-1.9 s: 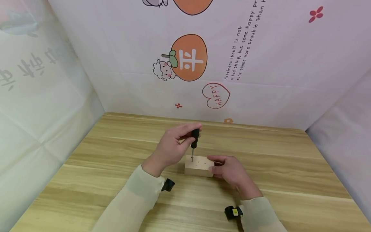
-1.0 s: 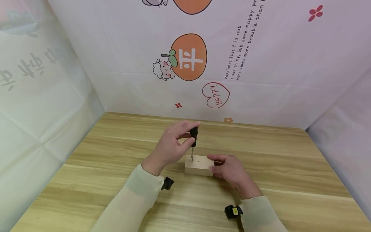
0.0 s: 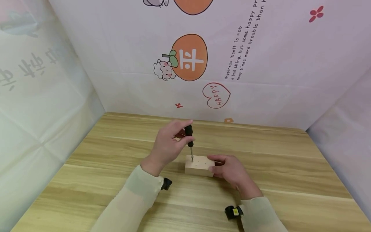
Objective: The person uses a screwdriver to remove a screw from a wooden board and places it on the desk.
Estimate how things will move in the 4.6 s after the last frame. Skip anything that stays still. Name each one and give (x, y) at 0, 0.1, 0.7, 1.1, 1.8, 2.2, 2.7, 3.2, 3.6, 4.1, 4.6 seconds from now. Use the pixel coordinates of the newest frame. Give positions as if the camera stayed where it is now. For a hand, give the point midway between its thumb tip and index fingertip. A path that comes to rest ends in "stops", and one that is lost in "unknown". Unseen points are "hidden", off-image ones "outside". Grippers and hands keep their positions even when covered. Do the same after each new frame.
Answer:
left hand: (198, 131) (199, 132) (197, 129) (196, 129) (195, 128) (194, 128) stops

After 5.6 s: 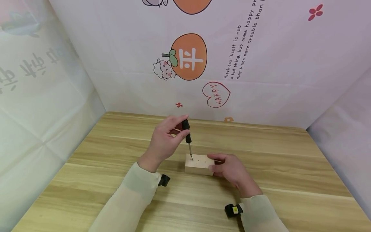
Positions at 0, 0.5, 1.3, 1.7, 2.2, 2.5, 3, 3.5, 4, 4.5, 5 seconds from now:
black-handled screwdriver: (188, 137) (187, 138) (188, 137) (189, 137) (183, 131) (172, 131) (157, 153) (149, 169) (151, 171) (151, 174) (149, 158)
left hand: (193, 125) (195, 127) (195, 126) (194, 126) (184, 111) (176, 110) (167, 133) (162, 149) (162, 152) (163, 155) (160, 147)

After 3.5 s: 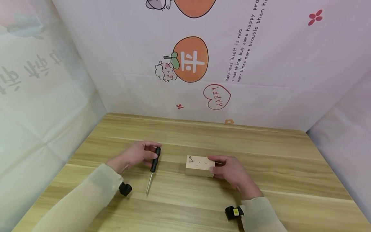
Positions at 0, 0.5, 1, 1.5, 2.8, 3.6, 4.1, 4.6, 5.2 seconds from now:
black-handled screwdriver: (153, 169) (155, 171) (154, 175) (153, 159) stops
left hand: (163, 151) (163, 154) (163, 157) (161, 149) (195, 161) stops
right hand: (212, 163) (212, 163) (213, 163) (213, 163) (212, 163) (199, 155) (195, 157) (191, 158) (192, 157)

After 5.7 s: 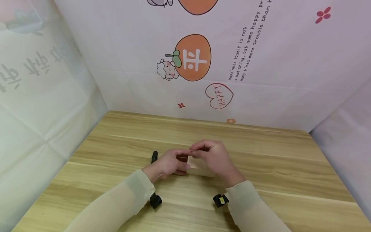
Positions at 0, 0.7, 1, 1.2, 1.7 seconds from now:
small metal screw: (190, 153) (235, 154) (255, 169) (260, 176) (263, 177)
right hand: (196, 151) (240, 148) (257, 163) (262, 171) (266, 173)

